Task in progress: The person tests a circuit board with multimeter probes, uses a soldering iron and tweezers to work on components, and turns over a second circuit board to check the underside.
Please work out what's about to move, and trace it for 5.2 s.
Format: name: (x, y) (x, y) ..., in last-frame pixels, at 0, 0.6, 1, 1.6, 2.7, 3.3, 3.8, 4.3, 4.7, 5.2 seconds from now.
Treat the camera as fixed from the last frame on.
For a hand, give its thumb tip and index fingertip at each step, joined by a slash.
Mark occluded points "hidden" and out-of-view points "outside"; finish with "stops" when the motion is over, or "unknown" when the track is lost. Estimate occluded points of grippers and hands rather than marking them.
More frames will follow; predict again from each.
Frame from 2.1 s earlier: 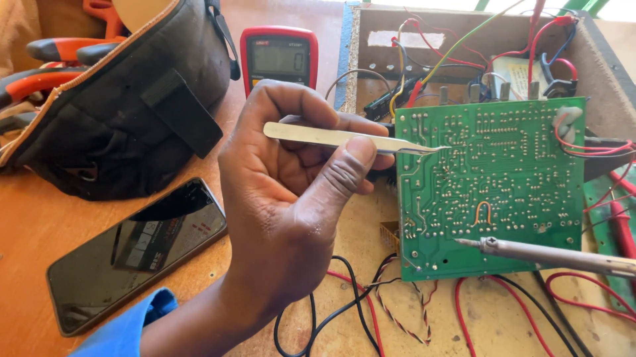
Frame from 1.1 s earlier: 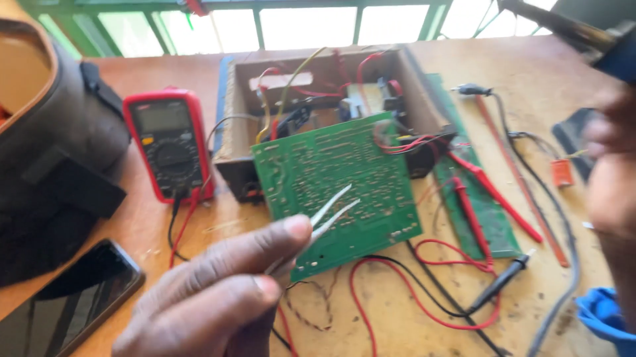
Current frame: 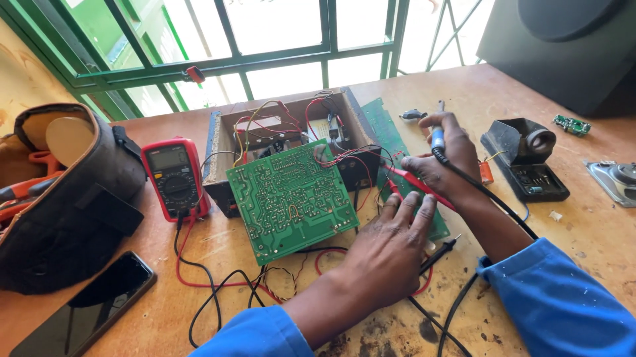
blue-handled soldering iron: (438, 141) (480, 85) (479, 83) (567, 81) (399, 156) (399, 152) (405, 153) (419, 192) (406, 212) (403, 165)
long green and yellow circuit board: (399, 169) (438, 130) (433, 122) (489, 94) (318, 177) (321, 189) (321, 192) (300, 208) (299, 221) (308, 224)
red toothbrush: (421, 185) (428, 143) (417, 135) (428, 155) hidden (321, 154) stops
left hand: (417, 250)/(433, 197) (426, 243)/(434, 162) (419, 199)/(437, 121) (413, 175)/(420, 119) (300, 222)/(295, 221) (302, 232)/(294, 234) (308, 242)/(307, 236) (276, 267)/(321, 242) (286, 263)/(328, 241) (285, 253)/(319, 228)
right hand: (400, 162)/(421, 128) (452, 123)/(459, 89) (449, 120)/(457, 85) (514, 67)/(547, 48) (367, 209)/(398, 153) (365, 212)/(396, 154) (372, 215)/(399, 157) (400, 250)/(392, 216) (370, 267)/(371, 229) (368, 231)/(388, 187)

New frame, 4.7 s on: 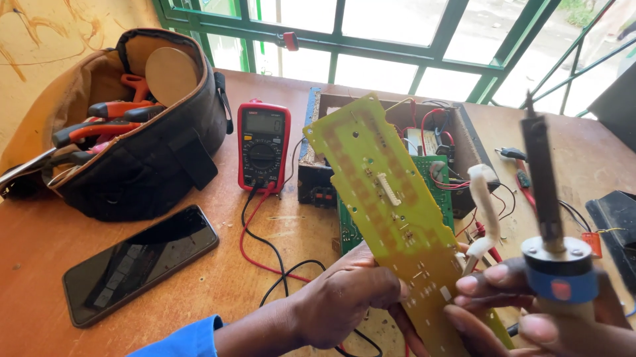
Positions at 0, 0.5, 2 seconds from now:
blue-handled soldering iron: (561, 283) (600, 233) (578, 235)
long green and yellow circuit board: (407, 243) (416, 250) (421, 256)
left hand: (408, 295)/(452, 283) (393, 277)/(429, 258) (421, 313)/(463, 310)
right hand: (486, 326)/(502, 283) (499, 285)/(576, 254) (482, 316)/(558, 258)

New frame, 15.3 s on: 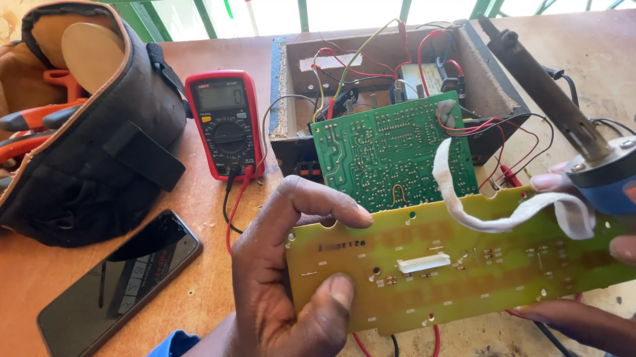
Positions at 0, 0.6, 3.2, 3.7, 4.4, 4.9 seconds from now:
blue-handled soldering iron: (601, 169) (601, 170) hidden hidden outside outside
long green and yellow circuit board: (467, 260) (465, 260) hidden (569, 186) stops
left hand: (345, 276)/(358, 225) (344, 279)/(357, 227) (329, 194)/(330, 186) (351, 205)/(356, 180) (437, 237)/(440, 205) (631, 310)/outside

